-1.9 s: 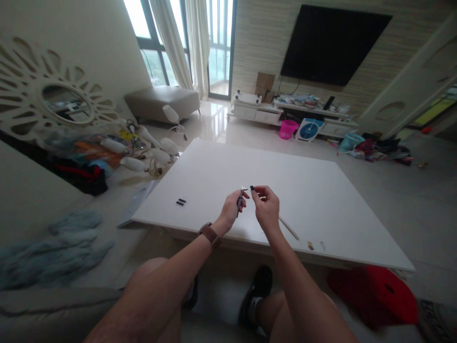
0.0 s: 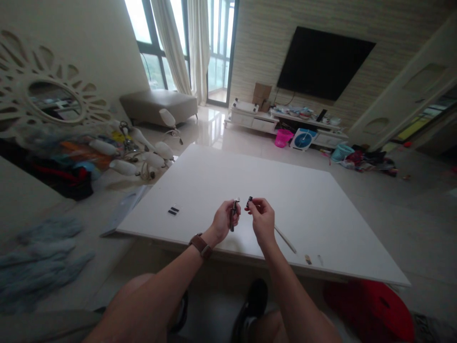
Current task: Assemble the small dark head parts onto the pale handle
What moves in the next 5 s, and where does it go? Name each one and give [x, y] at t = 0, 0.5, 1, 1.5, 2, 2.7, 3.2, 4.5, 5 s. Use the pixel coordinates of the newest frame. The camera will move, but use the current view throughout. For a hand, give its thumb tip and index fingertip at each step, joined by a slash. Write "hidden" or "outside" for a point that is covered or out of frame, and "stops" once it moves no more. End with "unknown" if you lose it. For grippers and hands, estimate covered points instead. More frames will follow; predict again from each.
black and silver razor handle: [233, 213] [240, 213] [239, 208] [238, 207] [239, 210] [235, 207] [235, 208] [243, 218] [243, 217]
dark razor cartridge with green strip: [250, 200] [251, 199] [251, 199] [246, 199] [247, 201] [248, 204] [250, 210] [252, 198] [252, 198]
left hand: [235, 201]/[239, 212] [244, 201]/[246, 211] [244, 202]/[247, 210] [242, 202]/[244, 211] [245, 206]/[246, 215] [238, 197]/[240, 212] [239, 200]/[242, 212] [250, 205]/[251, 215] [250, 204]/[252, 212]
right hand: [250, 201]/[250, 203] [250, 200]/[251, 201] [252, 199]/[252, 199] [249, 201]/[249, 200] [250, 201]/[250, 200] [249, 203]/[249, 196] [249, 207]/[247, 205] [256, 199]/[260, 200] [256, 200]/[258, 201]

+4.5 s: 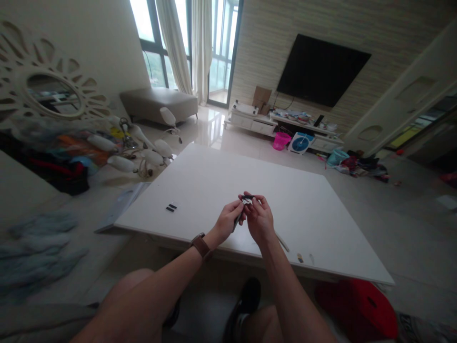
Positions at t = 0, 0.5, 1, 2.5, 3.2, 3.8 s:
black and silver razor handle: [239, 215] [239, 214] [239, 213] [237, 215] [234, 217] [233, 225]
dark razor cartridge with green strip: [248, 196] [248, 196] [246, 196] [245, 196] [237, 198] [240, 207]
left hand: [246, 202]/[246, 213] [246, 202]/[247, 210] [245, 201]/[245, 210] [244, 202]/[243, 212] [236, 201]/[238, 211] [240, 206]/[240, 217]
right hand: [252, 198]/[255, 199] [251, 198]/[254, 200] [250, 200]/[253, 201] [250, 201]/[252, 202] [246, 202]/[249, 196] [235, 210]/[236, 204]

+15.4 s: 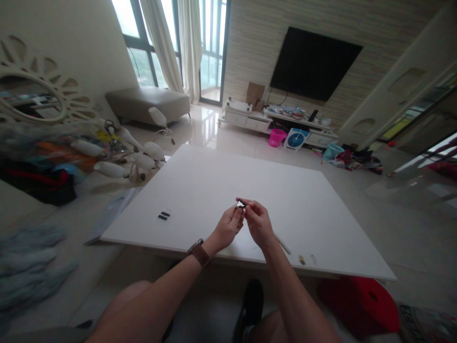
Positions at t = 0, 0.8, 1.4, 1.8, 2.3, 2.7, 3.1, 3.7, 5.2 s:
dark razor cartridge with green strip: [241, 202] [246, 200] [244, 200] [245, 199] [244, 200] [245, 200] [245, 200] [252, 197] [247, 202]
right hand: [245, 207]/[243, 205] [250, 203]/[250, 199] [249, 205]/[249, 200] [250, 204]/[250, 199] [249, 204]/[249, 199] [250, 203]/[249, 199] [250, 203]/[249, 200] [255, 201]/[256, 197] [252, 204]/[249, 203]

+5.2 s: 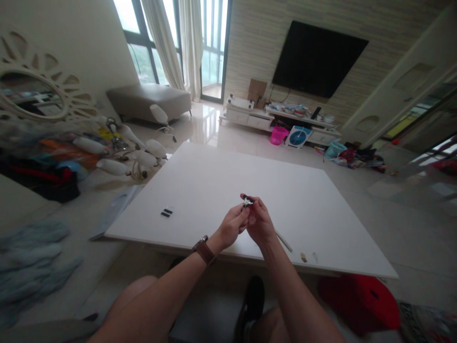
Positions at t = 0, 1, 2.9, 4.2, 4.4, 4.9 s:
black and silver razor handle: [242, 213] [248, 218] [256, 232] [257, 224] [258, 223] [248, 225]
dark razor cartridge with green strip: [249, 199] [254, 203] [264, 220] [265, 214] [266, 214] [255, 207]
left hand: [251, 207]/[247, 216] [257, 216]/[258, 220] [264, 231]/[266, 244] [265, 224]/[264, 235] [266, 224]/[265, 233] [249, 211]/[246, 228]
right hand: [255, 202]/[251, 200] [260, 204]/[255, 205] [270, 230]/[270, 224] [272, 220]/[270, 211] [273, 219]/[272, 208] [263, 215]/[259, 203]

